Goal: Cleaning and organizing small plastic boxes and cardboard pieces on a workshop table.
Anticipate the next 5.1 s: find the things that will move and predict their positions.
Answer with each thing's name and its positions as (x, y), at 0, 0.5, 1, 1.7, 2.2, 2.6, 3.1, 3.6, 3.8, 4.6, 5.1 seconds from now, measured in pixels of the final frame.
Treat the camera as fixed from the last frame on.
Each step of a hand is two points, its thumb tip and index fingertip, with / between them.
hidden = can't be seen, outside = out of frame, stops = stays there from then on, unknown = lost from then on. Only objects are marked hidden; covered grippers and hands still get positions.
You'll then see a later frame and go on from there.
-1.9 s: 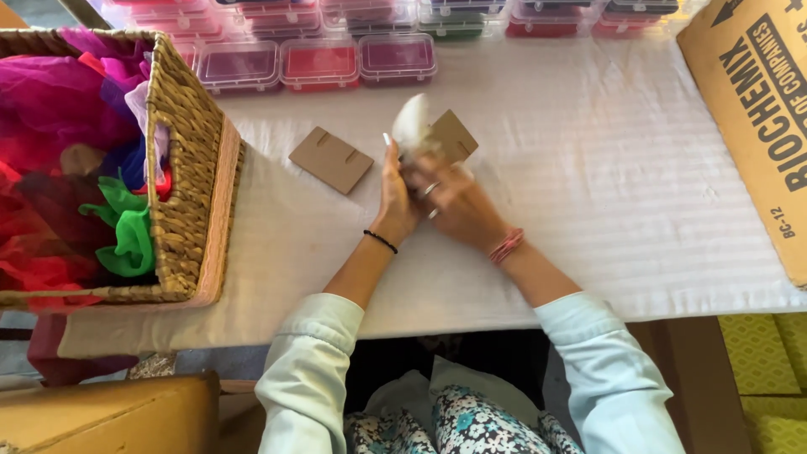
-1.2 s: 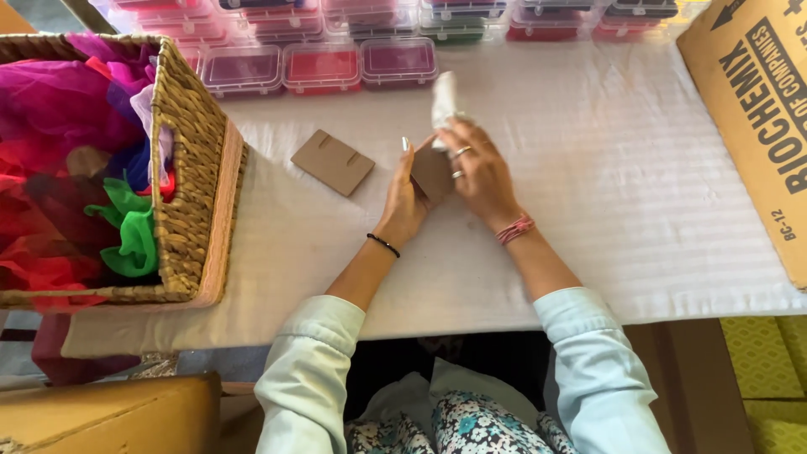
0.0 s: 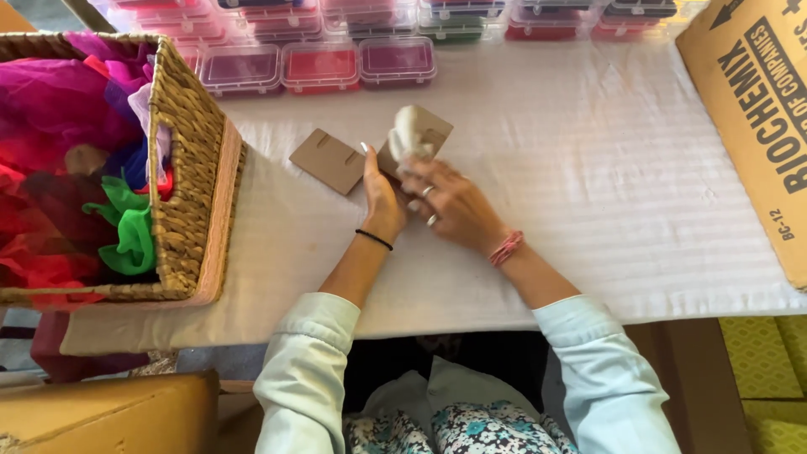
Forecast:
white cleaning cloth: (407, 136) (401, 135) (418, 136) (448, 114) (471, 127) (460, 139) (442, 157) (442, 153) (437, 139) (421, 154) (413, 169)
brown cardboard piece with logo: (416, 144) (436, 147) (460, 160) (421, 157) (429, 154) (433, 146) (415, 160) (402, 157) (412, 167) (398, 152) (403, 153)
left hand: (365, 146)/(407, 142) (385, 143)/(418, 141) (411, 148)/(435, 150) (378, 146)/(416, 143) (380, 141)/(423, 139) (417, 149)/(400, 135) (387, 143)/(431, 136) (377, 144)/(417, 129) (395, 151)/(431, 141) (376, 143)/(425, 126) (380, 144)/(430, 130)
right hand: (419, 195)/(409, 169) (418, 194)/(405, 163) (448, 171)/(424, 146) (452, 169)/(435, 135) (462, 148)/(470, 117) (462, 155)/(466, 134) (455, 162)/(446, 143) (443, 180)/(435, 165) (434, 175)/(425, 156) (428, 193)/(415, 172) (414, 190)/(410, 174)

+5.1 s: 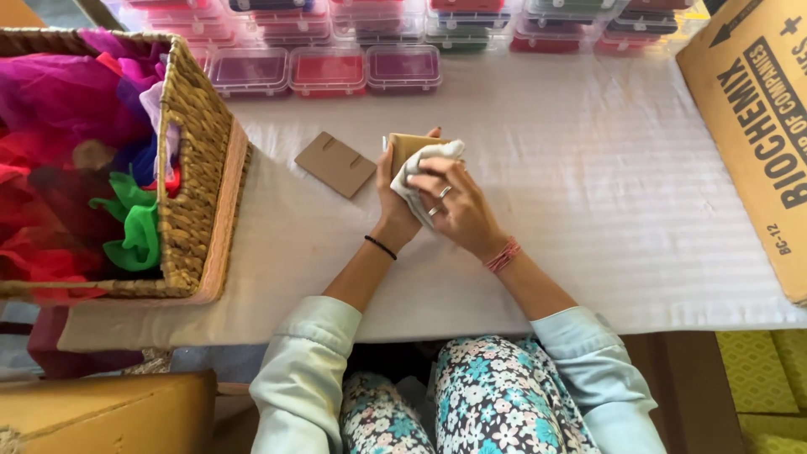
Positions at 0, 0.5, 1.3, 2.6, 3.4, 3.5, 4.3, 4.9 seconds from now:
white cleaning cloth: (417, 170) (414, 156) (435, 159) (445, 156) (442, 138) (448, 132) (509, 126) (463, 131)
brown cardboard piece with logo: (407, 154) (405, 160) (415, 165) (428, 167) (441, 165) (435, 164) (450, 156) (440, 168)
left hand: (384, 145)/(434, 132) (391, 147)/(436, 137) (400, 150)/(439, 145) (443, 173)/(436, 166) (441, 181)/(438, 167) (441, 177)/(436, 168) (444, 170)/(437, 157) (421, 155)/(436, 147)
right hand: (419, 191)/(415, 175) (429, 190)/(415, 165) (448, 166)/(444, 145) (464, 153)/(456, 138) (452, 169)/(444, 152) (459, 162)/(451, 145) (513, 142)/(510, 126) (464, 168)/(452, 137)

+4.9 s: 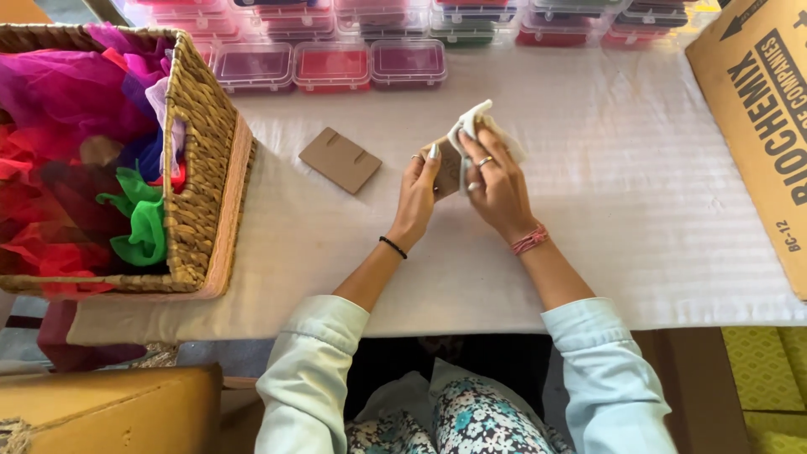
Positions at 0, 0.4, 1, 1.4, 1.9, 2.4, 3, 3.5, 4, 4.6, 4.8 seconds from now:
white cleaning cloth: (472, 129) (451, 132) (506, 126) (501, 149) (499, 155) (483, 141) (442, 130) (458, 126) (466, 129) (471, 132) (409, 167)
brown cardboard piece with logo: (448, 165) (437, 150) (456, 151) (458, 151) (471, 167) (464, 174) (430, 166) (439, 169) (445, 165) (447, 169) (390, 135)
left hand: (429, 153)/(444, 145) (412, 143)/(429, 139) (421, 148)/(434, 146) (442, 156)/(418, 134) (480, 203)/(455, 130) (477, 195)/(462, 141) (413, 148)/(445, 144) (417, 151)/(451, 148) (424, 153)/(457, 150) (426, 160)/(452, 159) (373, 138)/(413, 130)
right hand: (471, 165)/(460, 135) (465, 161)/(452, 135) (508, 137)/(503, 118) (490, 144)/(497, 125) (501, 136)/(505, 142) (473, 158)/(478, 140) (420, 191)/(425, 142) (427, 185)/(435, 136) (438, 180)/(446, 132) (439, 195)/(453, 139) (397, 238)/(397, 179)

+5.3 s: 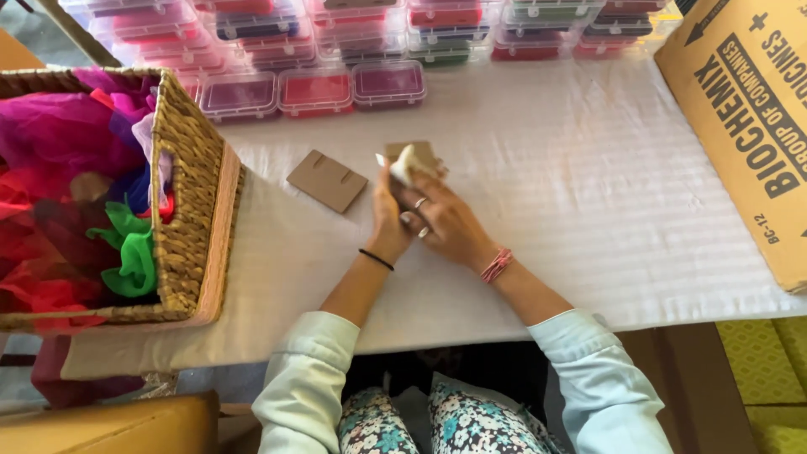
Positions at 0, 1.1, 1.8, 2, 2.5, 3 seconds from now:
white cleaning cloth: (407, 166) (427, 180) (421, 165) (450, 143) (454, 137) (449, 135)
brown cardboard piece with logo: (411, 168) (397, 161) (397, 160) (429, 177) stops
left hand: (385, 159)/(422, 157) (381, 157)/(388, 158) (383, 159)/(423, 157) (405, 166)/(430, 163) (407, 168)/(427, 159) (408, 168)/(433, 171)
right hand: (409, 213)/(401, 178) (431, 194)/(426, 165) (415, 212)/(410, 178) (436, 183)/(438, 148) (429, 190)/(434, 144) (429, 187)/(428, 145)

